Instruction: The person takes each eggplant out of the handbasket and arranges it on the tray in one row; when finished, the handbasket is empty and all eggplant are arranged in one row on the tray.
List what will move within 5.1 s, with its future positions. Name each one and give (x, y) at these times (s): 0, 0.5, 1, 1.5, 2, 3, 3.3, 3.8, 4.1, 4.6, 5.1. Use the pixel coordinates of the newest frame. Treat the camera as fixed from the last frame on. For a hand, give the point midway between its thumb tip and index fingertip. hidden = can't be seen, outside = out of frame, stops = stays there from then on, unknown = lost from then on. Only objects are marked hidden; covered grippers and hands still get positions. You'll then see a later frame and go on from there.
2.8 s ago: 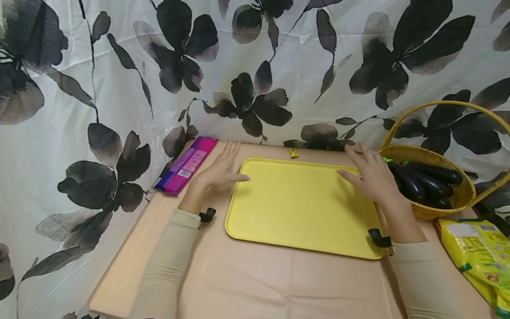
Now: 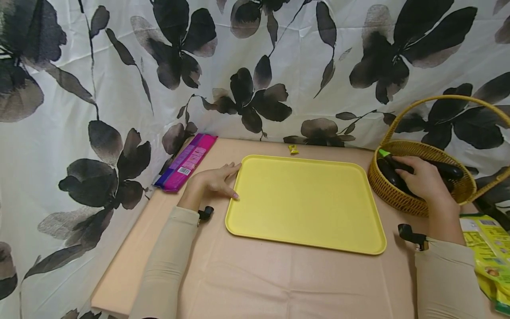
dark purple eggplant with green stem: (402, 166) (411, 169) (412, 158) (361, 162) (329, 167) (282, 180) (276, 182) (269, 184) (266, 184) (260, 185) (256, 185)
right hand: (395, 162) (402, 165) (403, 148) (356, 149) (321, 160) (275, 179) (268, 180) (261, 182) (258, 181) (252, 181) (253, 180)

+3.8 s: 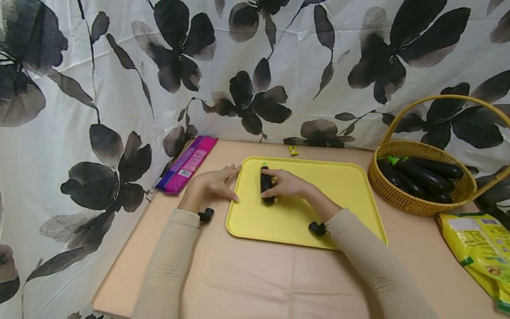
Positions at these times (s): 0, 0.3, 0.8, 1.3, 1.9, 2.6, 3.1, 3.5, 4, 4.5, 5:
dark purple eggplant with green stem: (267, 184) (264, 185) (258, 186) stops
right hand: (259, 182) (256, 182) (250, 181) (251, 181) (281, 159) (329, 146) (360, 143) (374, 142) (385, 147) (385, 159) (387, 162)

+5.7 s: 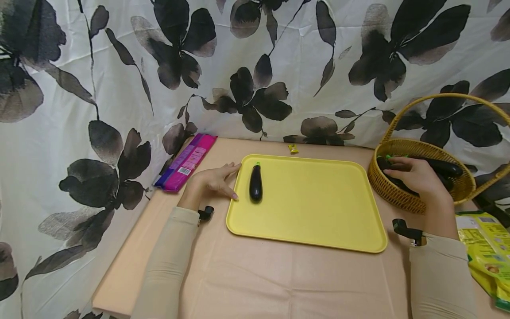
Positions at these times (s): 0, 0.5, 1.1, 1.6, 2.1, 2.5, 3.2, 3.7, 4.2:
dark purple eggplant with green stem: (396, 176) (396, 175) (392, 168) (391, 168) (370, 159) (346, 160) (314, 170) (300, 177) (289, 180)
right hand: (388, 164) (390, 165) (392, 161) (391, 159) (372, 156) (346, 158) (312, 171) (297, 179) (286, 183)

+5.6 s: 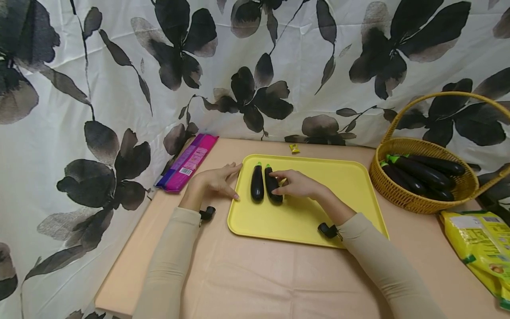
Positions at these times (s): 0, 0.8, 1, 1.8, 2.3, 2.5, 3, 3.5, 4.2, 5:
right hand: (270, 184) (269, 182) (272, 179) (322, 151) (358, 142) (366, 141) (382, 143) (400, 145) (411, 154) (410, 166)

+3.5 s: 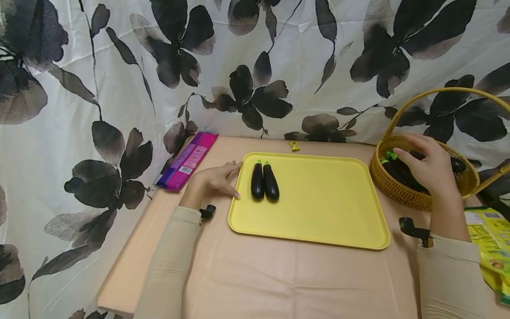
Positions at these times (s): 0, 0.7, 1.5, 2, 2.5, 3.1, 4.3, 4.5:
dark purple eggplant with green stem: (427, 170) (427, 170) (422, 166) (422, 166) (421, 159) (397, 150) (333, 167) (325, 169)
right hand: (400, 140) (412, 149) (410, 161) (413, 162) (414, 151) (390, 145) (323, 162) (316, 164)

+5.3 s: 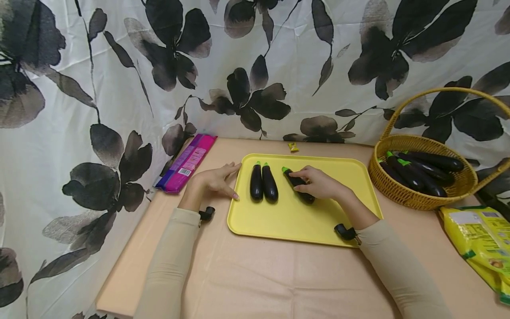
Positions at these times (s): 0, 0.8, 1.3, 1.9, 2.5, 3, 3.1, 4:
dark purple eggplant with green stem: (299, 185) (289, 184) (285, 185) stops
right hand: (291, 181) (284, 179) (281, 181) (279, 181) (288, 171) (325, 153) (333, 150) (394, 143)

